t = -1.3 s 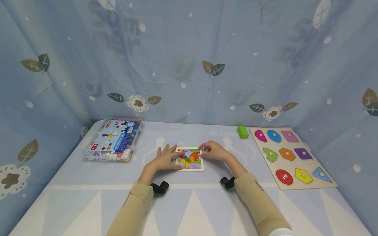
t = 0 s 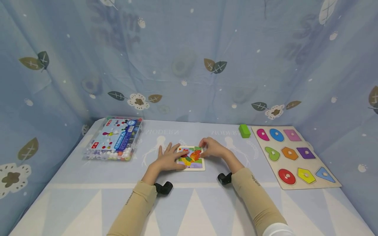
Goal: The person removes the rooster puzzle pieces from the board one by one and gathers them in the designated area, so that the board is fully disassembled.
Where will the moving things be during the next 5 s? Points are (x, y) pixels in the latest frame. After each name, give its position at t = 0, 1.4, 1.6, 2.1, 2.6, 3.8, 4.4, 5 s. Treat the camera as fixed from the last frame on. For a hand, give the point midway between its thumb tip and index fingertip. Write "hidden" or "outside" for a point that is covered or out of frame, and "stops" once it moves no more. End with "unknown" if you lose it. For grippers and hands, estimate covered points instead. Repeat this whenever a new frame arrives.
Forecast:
green and orange rooster tail corner puzzle piece: (198, 152) (197, 152) (198, 152) (197, 152) (198, 150) (212, 147) (223, 146) (232, 147)
right hand: (198, 153) (195, 155) (196, 153) (196, 153) (195, 151) (210, 145) (221, 144) (232, 144)

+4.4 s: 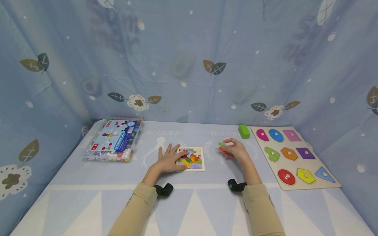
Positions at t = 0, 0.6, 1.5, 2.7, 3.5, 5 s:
green and orange rooster tail corner puzzle piece: (223, 147) (231, 147) (247, 148) (249, 149) hidden (249, 150)
right hand: (221, 145) (232, 145) (247, 147) (249, 147) (230, 142) (201, 146)

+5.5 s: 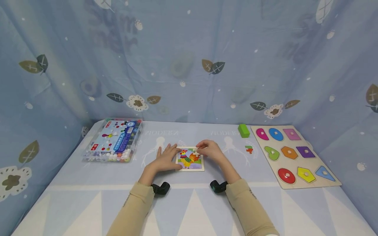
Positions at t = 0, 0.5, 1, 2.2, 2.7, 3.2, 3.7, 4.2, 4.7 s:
light blue edge puzzle piece with red tab: (190, 151) (190, 151) (191, 151) (191, 147) (202, 146) (214, 144) (222, 144) (227, 144) (235, 142)
right hand: (195, 149) (192, 153) (192, 153) (193, 148) (203, 145) (216, 144) (223, 143) (230, 142) (238, 141)

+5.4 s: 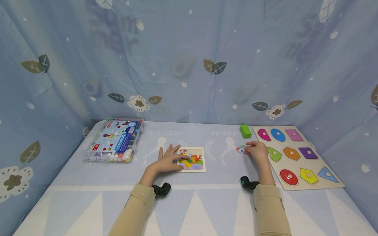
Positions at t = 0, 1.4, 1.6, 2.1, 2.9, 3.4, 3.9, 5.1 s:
right hand: (245, 147) (226, 142) (224, 142) (217, 143) (199, 145) (192, 147) (185, 152) (184, 153)

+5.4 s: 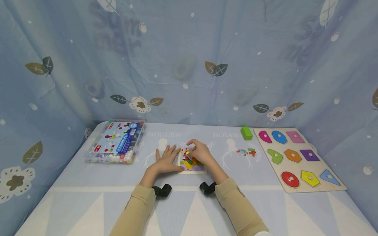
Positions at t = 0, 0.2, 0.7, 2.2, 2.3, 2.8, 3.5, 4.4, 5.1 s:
rooster head corner puzzle piece: (186, 153) (187, 152) (197, 148) (222, 147) (223, 147) (228, 146) (233, 150) stops
right hand: (185, 151) (186, 150) (197, 147) (222, 145) (224, 144) (229, 145) (235, 148) (230, 144) (217, 145)

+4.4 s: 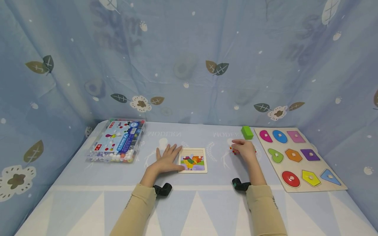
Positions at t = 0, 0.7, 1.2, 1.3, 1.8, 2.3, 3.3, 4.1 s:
orange and green rooster feather puzzle piece: (200, 159) (200, 159) (200, 159) (200, 159) (200, 159) (200, 159) (200, 157) (210, 153)
left hand: (181, 157) (187, 163) stops
right hand: (231, 143) (218, 144) (209, 148) (207, 149) (201, 157) (201, 160) (201, 156) (210, 152)

